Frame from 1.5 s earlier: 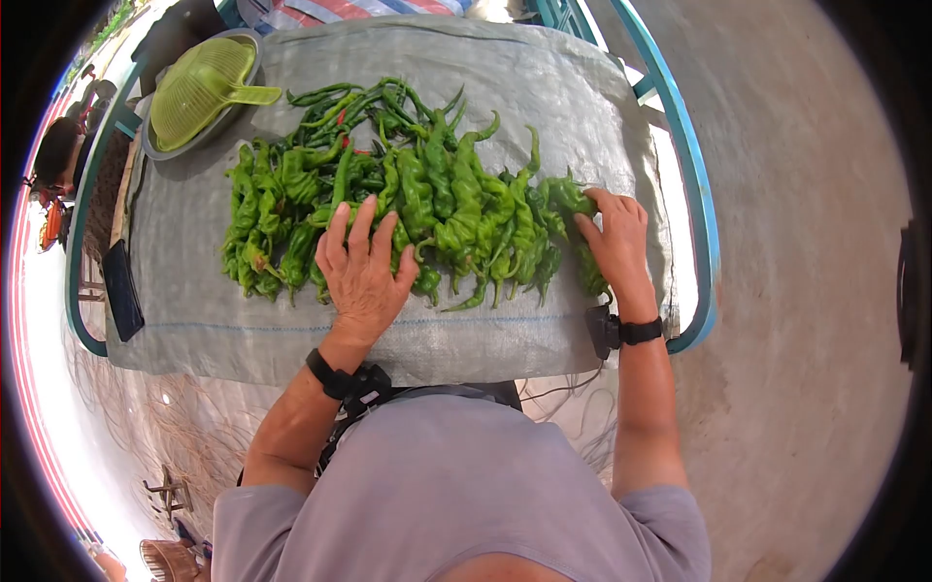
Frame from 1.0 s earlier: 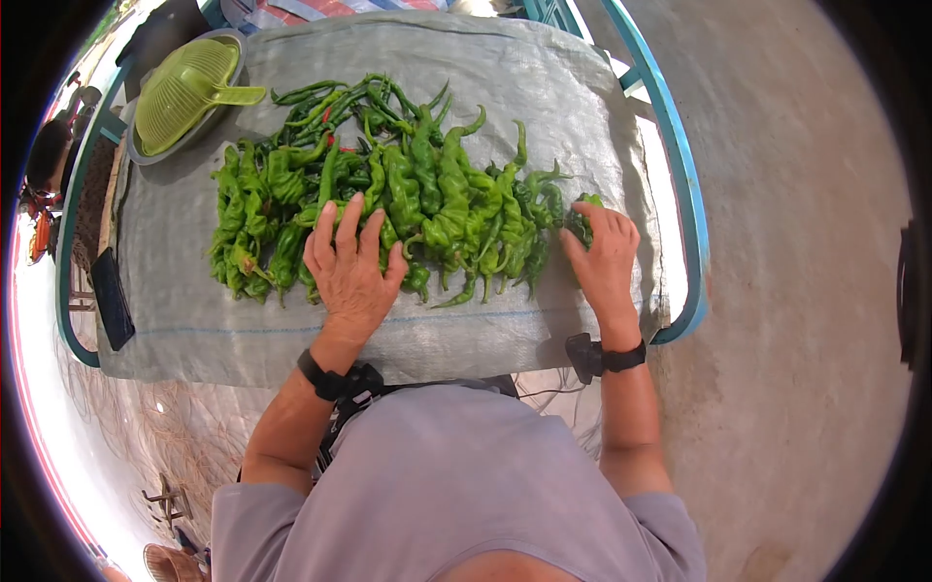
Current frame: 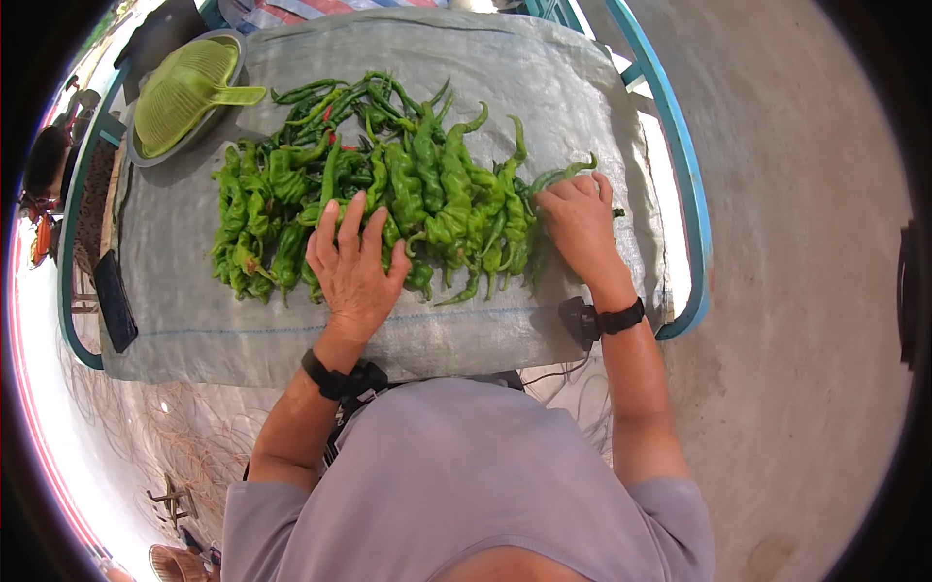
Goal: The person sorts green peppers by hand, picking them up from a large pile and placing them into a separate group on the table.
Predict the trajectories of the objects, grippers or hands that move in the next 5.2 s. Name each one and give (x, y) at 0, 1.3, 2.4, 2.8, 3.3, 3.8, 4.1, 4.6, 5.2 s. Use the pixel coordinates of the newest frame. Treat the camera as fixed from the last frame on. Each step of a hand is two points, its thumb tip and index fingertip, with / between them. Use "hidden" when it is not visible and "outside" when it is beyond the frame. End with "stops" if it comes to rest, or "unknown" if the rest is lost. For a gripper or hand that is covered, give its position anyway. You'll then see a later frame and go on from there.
green pepper with a hooked tip: (561, 179) (581, 215) (583, 234) (583, 234) (583, 234) hidden hidden hidden hidden
long twisted light green pepper: (511, 170) (511, 170) (511, 170) (511, 170) (503, 182) (582, 211) (591, 242) (612, 246) (612, 246)
right hand: (554, 212)/(540, 202) (565, 279)/(573, 263) (537, 285)/(545, 276) (554, 290)/(562, 282) (513, 249)/(523, 248) (615, 283)/(617, 277) (624, 284)/(621, 279) (654, 273)/(655, 270) (525, 227)/(538, 215)

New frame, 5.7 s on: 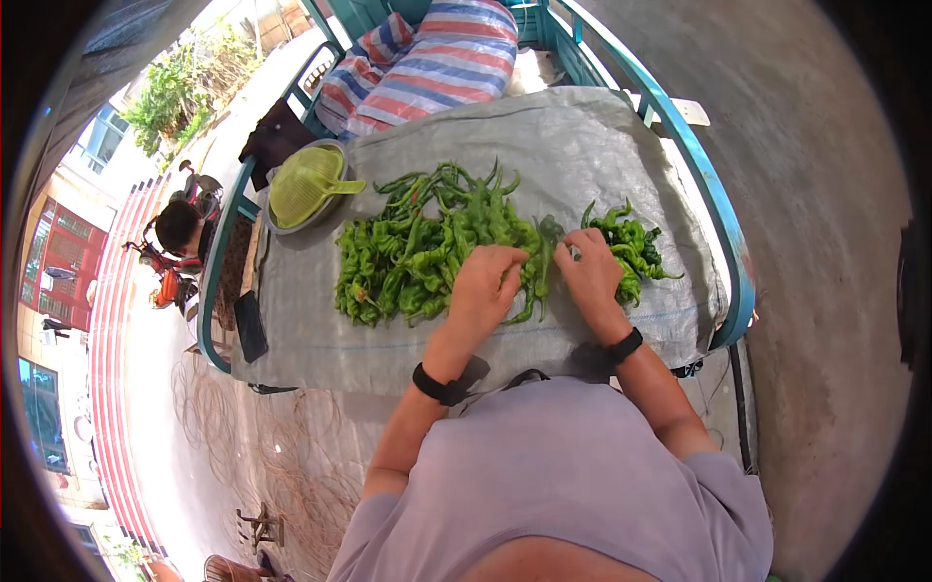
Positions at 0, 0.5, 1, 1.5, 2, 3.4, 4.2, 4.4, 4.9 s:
wrinkled dark green pepper: (550, 234) (556, 249) (605, 233) (595, 231) (595, 231) hidden hidden hidden hidden
crinkled light green pepper: hidden hidden hidden (537, 238) (535, 252) (621, 258) hidden hidden hidden
slender green pepper: hidden hidden hidden hidden hidden (540, 288) (629, 230) (605, 243) (591, 227)
left hand: (515, 267)/(521, 254) (530, 266)/(537, 240) (549, 271)/(561, 253) (548, 251)/(553, 229) (511, 233)/(511, 214) (543, 266)/(543, 267) (555, 288)/(561, 269) (550, 284)/(555, 270) (529, 275)/(532, 265)
right hand: (562, 244)/(567, 241) (586, 267)/(580, 278) (654, 245)/(632, 257) (622, 241)/(631, 261) (538, 296)/(544, 277) (545, 293)/(555, 266) (630, 257)/(638, 244) (621, 270)/(627, 254) (564, 273)/(561, 274)

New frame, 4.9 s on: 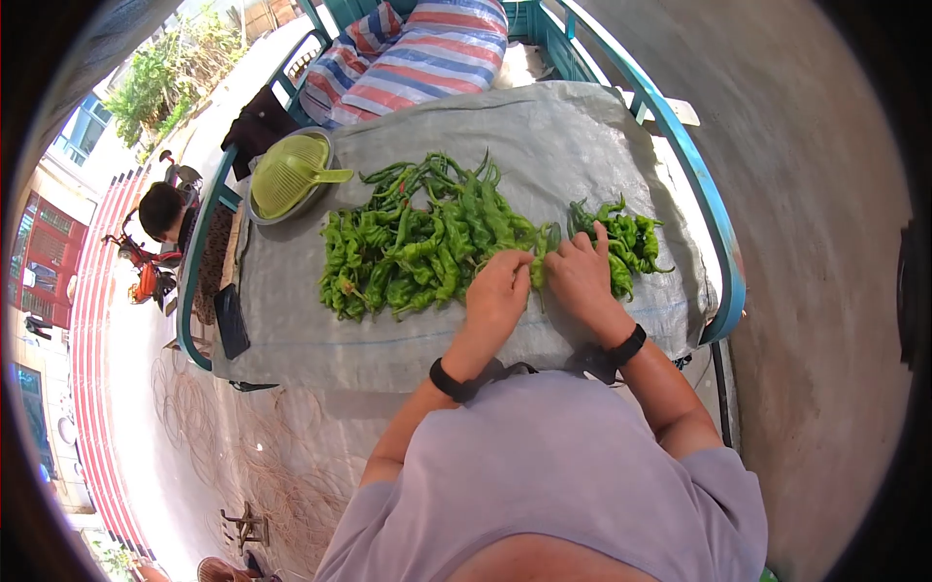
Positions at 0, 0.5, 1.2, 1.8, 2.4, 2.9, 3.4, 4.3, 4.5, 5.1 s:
small smooth dark green pepper: (553, 237) (578, 230) (576, 243) hidden hidden hidden hidden hidden hidden hidden
tapered light green pepper: (539, 255) (539, 255) (532, 261) (543, 247) (583, 256) (573, 237) (579, 242) (561, 242) stops
large wrinkled green pepper: hidden hidden hidden hidden (482, 217) (486, 217) (499, 215) (592, 230) (596, 233) (580, 228)
left hand: (524, 268)/(527, 258) (521, 274)/(524, 265) (508, 274)/(511, 264) (513, 286)/(521, 248) (528, 276)/(537, 250) (498, 269)/(497, 237) (497, 270)/(481, 221) (501, 271)/(499, 248) (508, 271)/(501, 250) (497, 261)/(494, 239)
right hand: (557, 267)/(554, 267) (589, 236)/(589, 229) (540, 296)/(546, 277) (561, 275)/(572, 264) (602, 299)/(610, 282) (591, 265)/(594, 255) (592, 275)/(594, 267) (609, 261)/(624, 244) (622, 261)/(631, 250) (520, 268)/(507, 244)

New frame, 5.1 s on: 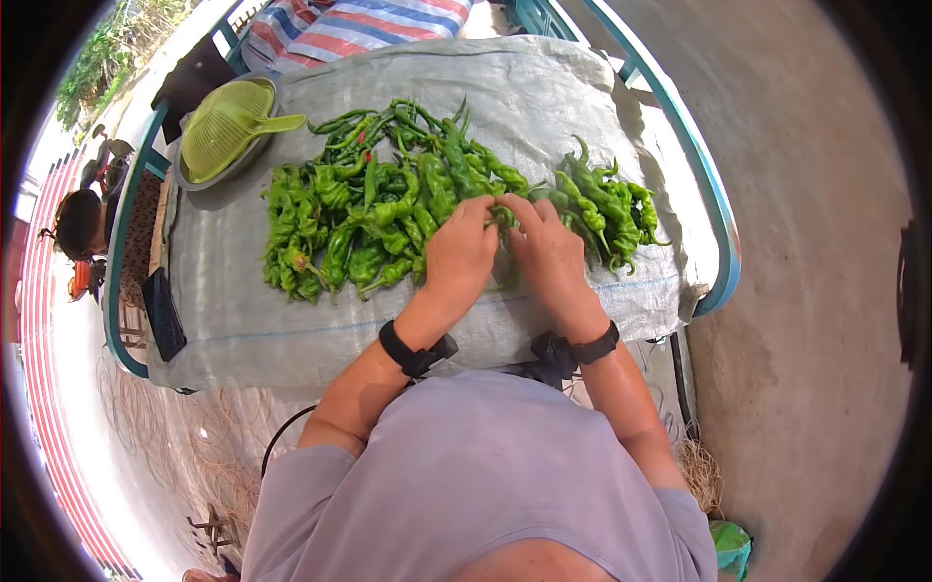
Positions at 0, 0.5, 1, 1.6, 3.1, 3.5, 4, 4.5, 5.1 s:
long bent green pepper: (505, 182) (530, 168) (534, 185) (638, 208) (629, 209) (629, 209) (629, 209) hidden hidden
long curved green pepper: (512, 266) (512, 266) (512, 266) (512, 266) (540, 234) (565, 220) (582, 210) (564, 206) hidden
long kinked light green pepper: hidden hidden hidden (493, 181) (493, 181) (493, 181) (493, 181) (493, 181) (502, 161)
left hand: (491, 226)/(488, 200) (506, 223)/(503, 195) (535, 224)/(515, 194) (518, 243)/(524, 225) (539, 260)/(529, 213) (526, 231)/(519, 200) (454, 222)/(457, 203) (401, 256)/(410, 243) (426, 279)/(437, 268)
right hand: (518, 234)/(506, 206) (555, 210)/(561, 193) (570, 245)/(555, 244) (660, 234)/(645, 234) (585, 281)/(568, 275) (567, 281)/(564, 273) (595, 252)/(602, 244) (582, 260)/(593, 258) (529, 174)/(527, 148)

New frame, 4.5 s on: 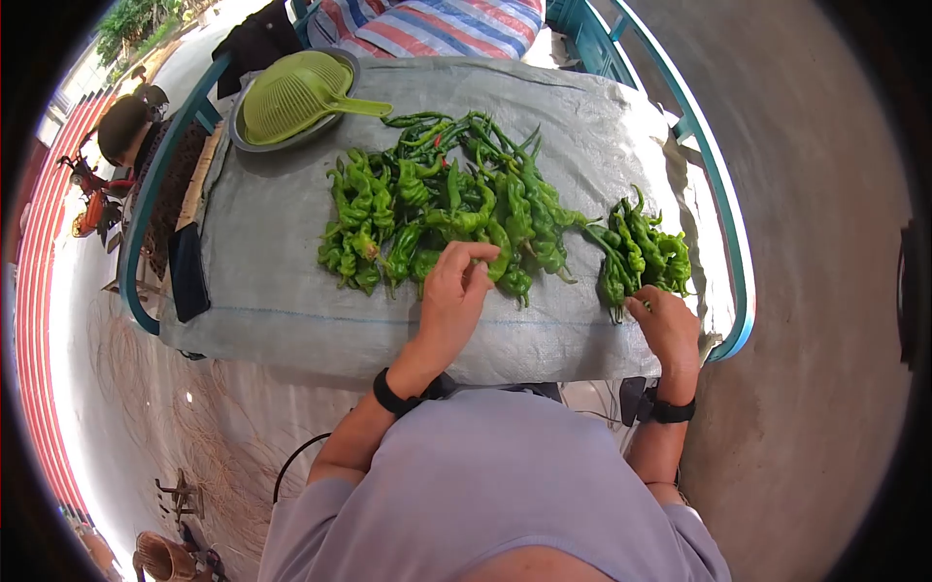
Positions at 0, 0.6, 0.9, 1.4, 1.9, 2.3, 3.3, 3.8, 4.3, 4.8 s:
long kinked light green pepper: (559, 212) (572, 195) (616, 171) (594, 233) (654, 241) (654, 240) (645, 248) (645, 248) hidden hidden
crooked dark green pepper: hidden hidden hidden hidden hidden hidden hidden (557, 237) (603, 206) (606, 219)
left hand: (482, 266)/(493, 255) (499, 291)/(510, 283) (523, 271)/(529, 250) (611, 264)/(598, 241) (609, 299)/(620, 274) (605, 289)/(618, 266) (592, 266)/(615, 231) (530, 276)/(550, 263) (541, 275)/(560, 263) (474, 254)/(488, 232)
right hand: (630, 297)/(638, 297) (594, 212)/(597, 189) (634, 211)/(618, 201) (611, 300)/(607, 276) (670, 289)/(658, 275) (679, 284)/(666, 267) (636, 290)/(626, 284) (575, 264)/(585, 268) (617, 228)/(614, 236) (573, 236)/(573, 229)

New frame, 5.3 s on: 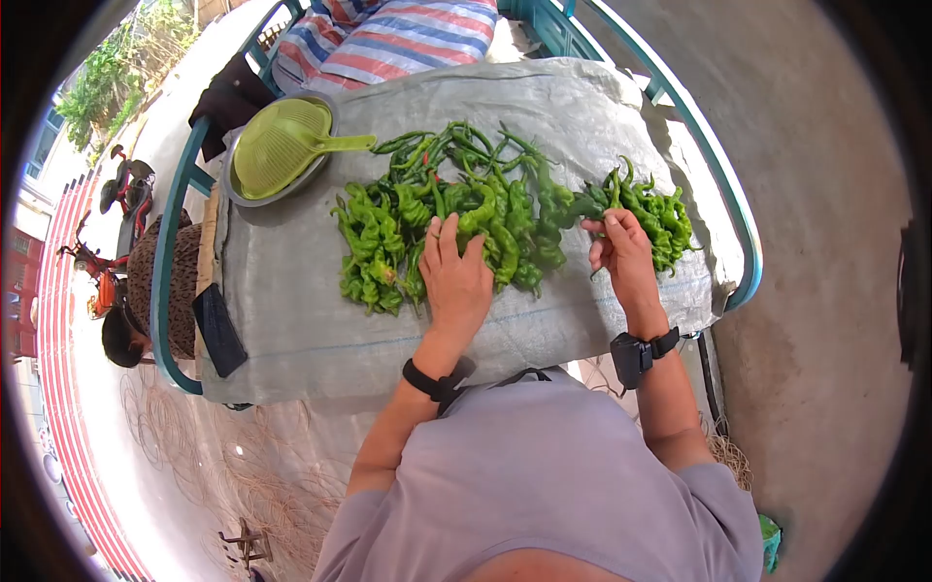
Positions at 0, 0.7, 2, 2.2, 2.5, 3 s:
long wrinkled green pepper: (543, 196) (545, 213) (593, 211) (593, 211) (602, 197) (615, 198)
right hand: (610, 214)/(602, 216) (570, 282)/(577, 263) (614, 272)/(603, 268) (596, 270)/(595, 259) (578, 242)/(580, 214) (610, 258)/(604, 233)

